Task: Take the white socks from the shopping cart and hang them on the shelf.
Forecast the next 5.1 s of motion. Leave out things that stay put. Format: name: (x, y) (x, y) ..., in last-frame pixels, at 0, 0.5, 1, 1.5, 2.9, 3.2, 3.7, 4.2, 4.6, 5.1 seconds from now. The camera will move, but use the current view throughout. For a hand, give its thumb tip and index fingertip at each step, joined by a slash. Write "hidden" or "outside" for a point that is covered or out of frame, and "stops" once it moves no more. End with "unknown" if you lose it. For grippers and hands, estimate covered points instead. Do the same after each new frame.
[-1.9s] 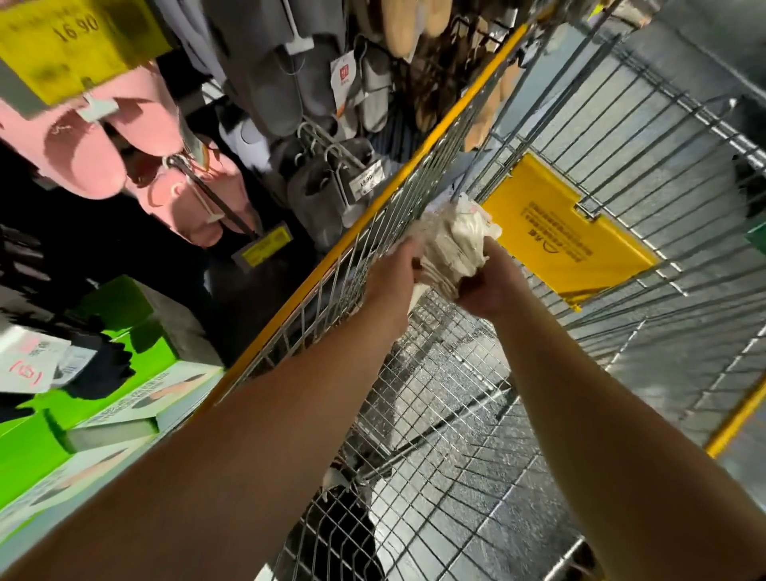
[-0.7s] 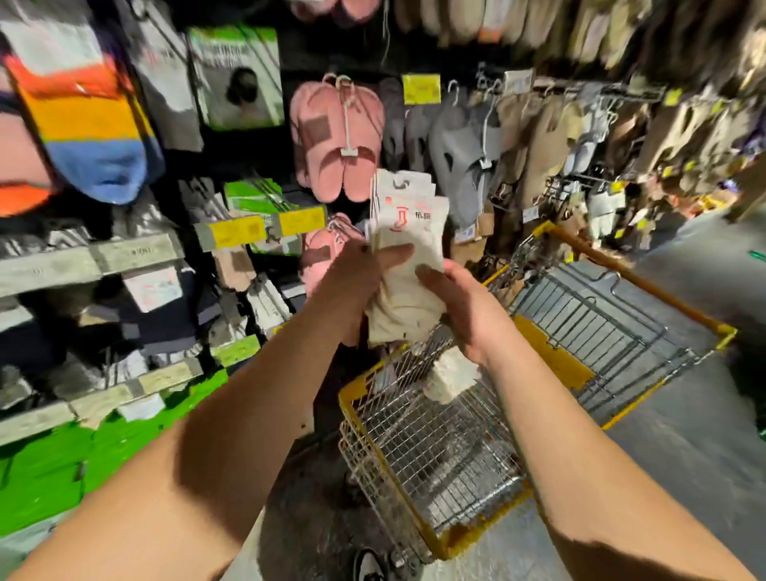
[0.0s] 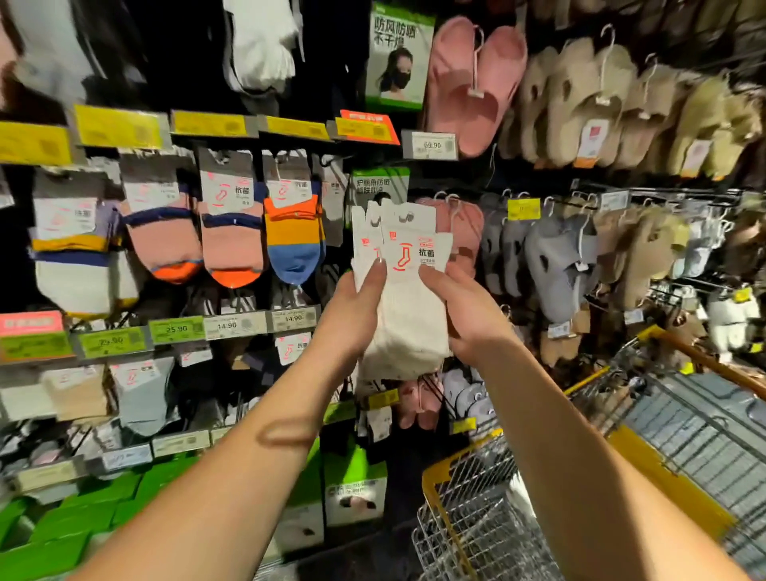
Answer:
white sock pair with card: (410, 294) (387, 249) (362, 217) (352, 212) (349, 200) hidden hidden hidden hidden hidden
white sock pair with card: hidden (316, 267) (296, 246) (304, 242) (331, 270) (352, 241) (359, 212) (350, 212) stops
white sock pair with card: hidden hidden hidden hidden (284, 255) (294, 262) (294, 255) (296, 256) (294, 261) (321, 276)
left hand: (378, 256)/(378, 258) (296, 246)/(291, 236) (275, 225)/(275, 220) (284, 223)/(281, 215) (295, 259)/(289, 252) (276, 253)/(275, 244) (277, 244)/(275, 235) (276, 242)/(272, 233) (273, 249)/(272, 239) (312, 263)/(304, 262)
right hand: (419, 272)/(411, 265) (394, 233)/(380, 227) (367, 191)/(364, 192) (361, 192)/(364, 202) (333, 266)/(320, 256) (357, 235)/(347, 231) (357, 191)/(357, 197) (354, 192)/(356, 211) (377, 217)/(376, 234) (330, 275)/(335, 269)

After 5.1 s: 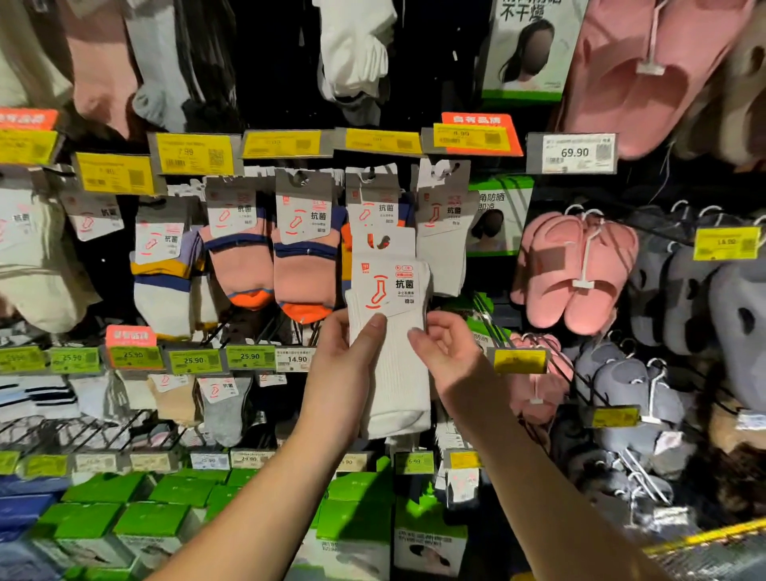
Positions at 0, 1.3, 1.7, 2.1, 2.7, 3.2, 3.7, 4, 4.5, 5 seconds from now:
white sock pair with card: (393, 333) (460, 249) (451, 241) (443, 236) (452, 231) hidden hidden hidden hidden hidden
white sock pair with card: hidden (384, 311) (377, 309) (379, 311) (403, 312) (451, 256) (443, 246) (438, 245) (440, 267) (440, 267)
left hand: (382, 315)/(374, 311) (370, 281)/(363, 267) (363, 279)/(357, 265) (370, 278)/(362, 266) (397, 286)/(392, 271) (433, 258)/(430, 270) (432, 274)/(419, 255) (432, 287)/(419, 272) (443, 399)/(446, 398) outside
right hand: (404, 332)/(414, 322) (463, 217)/(454, 216) (457, 213)/(455, 229) (447, 219)/(462, 249) (437, 290)/(422, 295) (469, 221)/(459, 228) (456, 212)/(465, 244) (448, 223)/(464, 263) (503, 397)/(501, 415) outside

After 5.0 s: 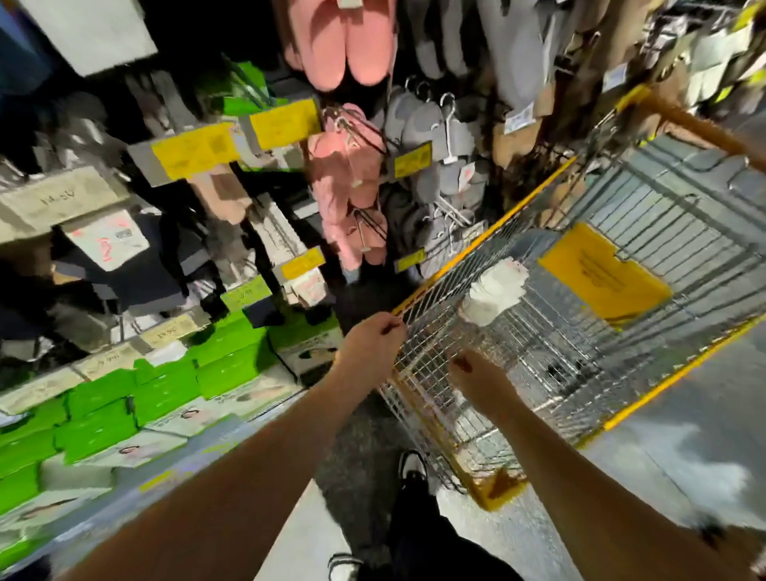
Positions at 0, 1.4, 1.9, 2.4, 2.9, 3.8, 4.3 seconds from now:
white sock pair with card: (497, 291) (505, 270) (517, 280) (474, 281) (247, 181) outside outside
left hand: (399, 325)/(406, 332) (500, 275)/(497, 285) (487, 276)/(496, 289) (470, 274)/(469, 285) (234, 197)/(250, 170) outside outside
right hand: (448, 365)/(451, 377) (508, 275)/(493, 276) (518, 291)/(510, 296) (484, 306)/(480, 306) (246, 223)/(277, 190) outside outside

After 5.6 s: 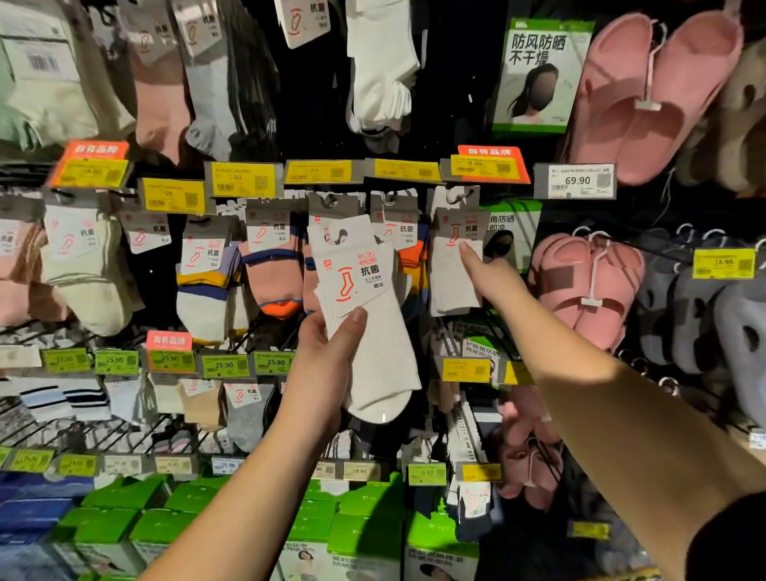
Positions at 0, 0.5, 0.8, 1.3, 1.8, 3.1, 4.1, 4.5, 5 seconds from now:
white sock pair with card: (371, 323) (376, 343) (379, 348) (429, 325) (467, 260) (459, 258) (459, 258) hidden hidden
white sock pair with card: hidden hidden hidden (346, 336) (348, 326) (362, 346) (413, 353) (463, 320) (476, 262)
left hand: (360, 312)/(349, 307) (368, 336)/(355, 329) (376, 333)/(352, 331) (333, 322)/(327, 318) (330, 310)/(325, 301) (340, 326)/(339, 321) (366, 324)/(381, 334) (353, 330)/(362, 328) (356, 322)/(367, 318)
right hand: (462, 240)/(484, 269) (393, 333)/(397, 330) (392, 340)/(381, 332) (439, 316)/(429, 306) (479, 242)/(473, 240) (473, 284)/(472, 295) (429, 349)/(413, 338) (479, 309)/(467, 302) (489, 242)/(482, 242)

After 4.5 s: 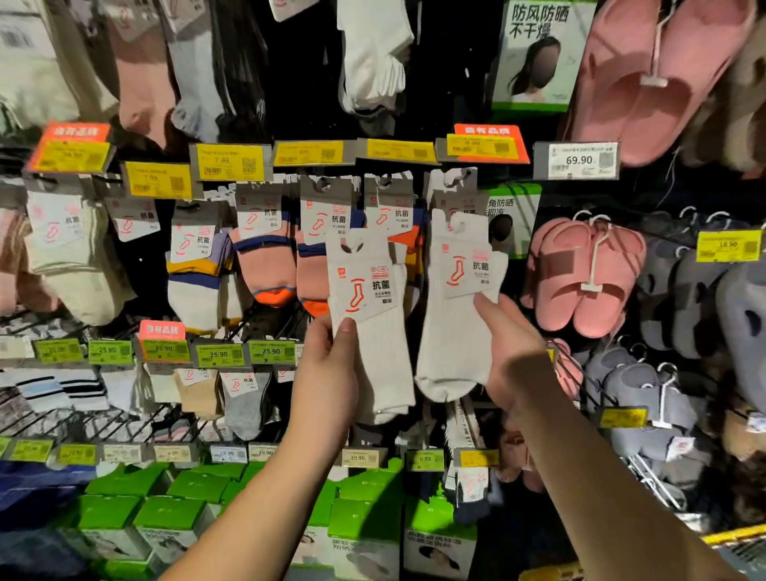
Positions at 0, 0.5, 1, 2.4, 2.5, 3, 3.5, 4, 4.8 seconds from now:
white sock pair with card: (458, 307) (473, 247) (454, 246) (462, 230) hidden hidden hidden hidden hidden
white sock pair with card: (375, 323) (379, 315) (377, 315) (421, 316) (440, 306) (469, 246) (453, 245) (461, 235) hidden
white sock pair with card: hidden hidden hidden (363, 301) (369, 305) (378, 307) (377, 304) (386, 297) (469, 254)
left hand: (345, 318)/(355, 316) (348, 309)/(360, 306) (344, 308)/(356, 309) (357, 322)/(367, 312) (350, 323)/(352, 309) (354, 319)/(347, 295) (361, 323)/(362, 305) (367, 318)/(367, 306) (461, 285)/(455, 296)
right hand: (475, 296)/(464, 288) (486, 226)/(479, 227) (463, 225)/(471, 256) (424, 306)/(419, 290) (447, 294)/(441, 279) (475, 225)/(470, 224) (461, 223)/(474, 253) (459, 263)/(447, 279) (477, 234)/(470, 230)

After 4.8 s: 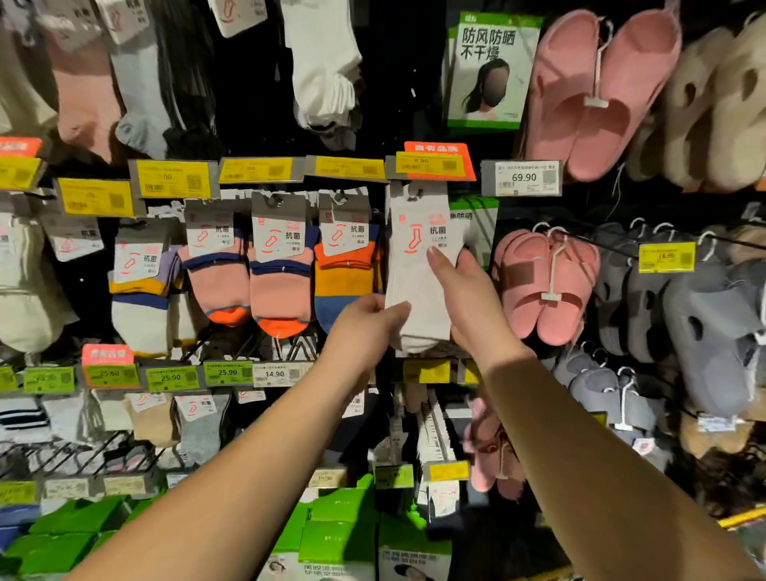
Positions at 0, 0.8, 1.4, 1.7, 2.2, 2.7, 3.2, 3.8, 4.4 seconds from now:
left hand: (412, 302)/(408, 313) (398, 290)/(390, 292) (389, 372)/(387, 371) (432, 510)/(432, 520) outside outside outside outside outside
right hand: (429, 250)/(423, 245) (411, 236)/(423, 256) (458, 339)/(446, 356) (492, 552)/(498, 556) outside outside outside outside outside

